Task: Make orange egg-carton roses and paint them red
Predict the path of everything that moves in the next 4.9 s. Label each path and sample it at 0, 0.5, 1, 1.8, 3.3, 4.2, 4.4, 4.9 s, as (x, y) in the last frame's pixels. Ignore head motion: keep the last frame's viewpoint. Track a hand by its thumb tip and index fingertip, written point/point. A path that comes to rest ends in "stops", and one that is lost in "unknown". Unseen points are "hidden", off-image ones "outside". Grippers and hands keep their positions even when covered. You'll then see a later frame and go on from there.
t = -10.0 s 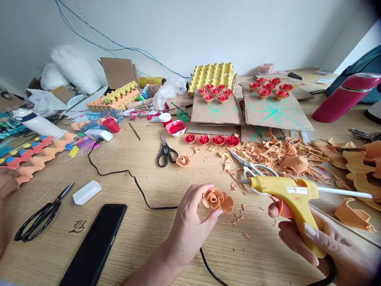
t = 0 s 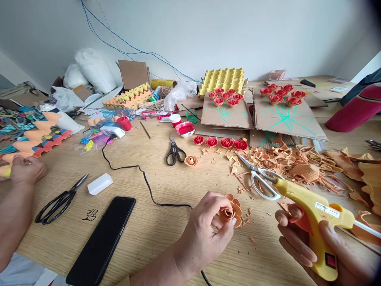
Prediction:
yellow hot glue gun: (317, 214) (293, 212) (276, 205) (268, 211) stops
orange egg-carton rose: (226, 214) (236, 224) (239, 228) (238, 226) (238, 228) (239, 226) stops
left hand: (228, 218)/(234, 217) (231, 225)/(241, 225) (234, 232)/(243, 233) (235, 227)/(243, 227) (234, 231)/(242, 232) (234, 228)/(245, 227) (233, 229)/(245, 228) (234, 225)/(245, 223)
right hand: (316, 215)/(293, 218) (266, 221)/(262, 216) (252, 215)/(249, 211) (252, 220)/(246, 232) (252, 222)/(245, 232) (253, 224)/(244, 226) (251, 222)/(242, 223) (253, 222)/(244, 220)

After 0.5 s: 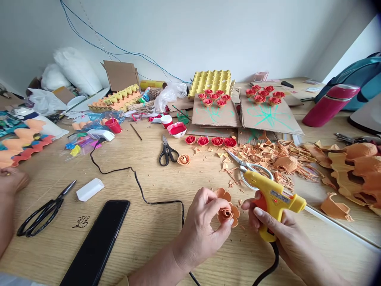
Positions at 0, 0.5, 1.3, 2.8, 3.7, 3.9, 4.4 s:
yellow hot glue gun: (274, 199) (260, 194) (254, 199) stops
right hand: (252, 208)/(250, 205) (240, 204)/(238, 202) (240, 209)/(236, 221) (240, 211)/(235, 221) (241, 212)/(234, 216) (240, 210)/(233, 213) (241, 210)/(234, 211)

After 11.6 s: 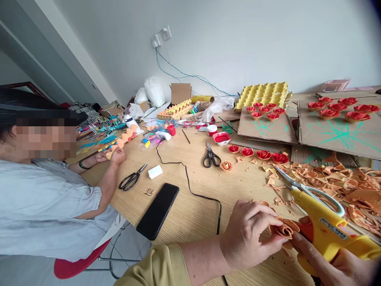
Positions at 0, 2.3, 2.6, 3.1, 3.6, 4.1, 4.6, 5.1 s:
yellow hot glue gun: (329, 232) (320, 218) (320, 218) (309, 218) (326, 224) (340, 235) (336, 235) (337, 237)
orange egg-carton rose: (285, 231) (275, 216) (276, 215) (270, 214) (279, 221) (268, 216) (261, 213) (268, 212)
left hand: (291, 240)/(282, 225) (269, 217)/(276, 214) (272, 219)/(274, 215) (272, 220)/(267, 213) (271, 225)/(284, 217) (269, 226)/(272, 210) (275, 229)/(267, 208) (282, 227)/(271, 204)
right hand: (289, 231)/(288, 234) (288, 224)/(281, 220) (292, 228)/(282, 219) (276, 216)/(269, 209) (293, 221)/(285, 220) (313, 230)/(292, 226) (307, 231)/(287, 227) (309, 234)/(290, 228)

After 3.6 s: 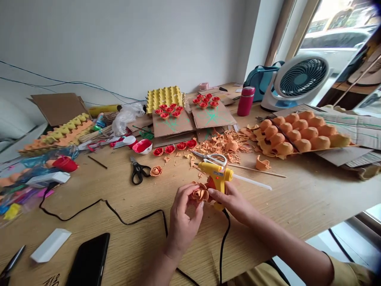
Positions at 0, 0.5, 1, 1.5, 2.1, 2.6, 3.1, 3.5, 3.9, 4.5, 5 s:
yellow hot glue gun: (218, 176) (223, 178) (222, 180) (224, 180) (224, 180) (221, 180) (220, 182) (221, 181) (223, 181) (226, 180) (232, 180)
orange egg-carton rose: (200, 193) (195, 195) (192, 195) (194, 192) (195, 194) (195, 195) (195, 195) (196, 194) (190, 191) (172, 185) (133, 182)
left hand: (198, 200)/(201, 188) (199, 201)/(195, 188) (203, 199)/(194, 188) (203, 196)/(195, 184) (198, 201)/(197, 189) (196, 201)/(196, 188) (197, 199)/(196, 193) (198, 199)/(194, 182) (198, 195)/(188, 184) (180, 186)/(169, 179) (136, 183)/(125, 179)
right hand: (205, 187)/(204, 189) (211, 186)/(208, 190) (211, 189)/(206, 193) (213, 189)/(208, 193) (212, 187)/(208, 191) (210, 187)/(208, 193) (210, 188)/(208, 195) (210, 187)/(208, 195) (211, 188)/(208, 194) (214, 185)/(210, 190) (221, 188)/(216, 189)

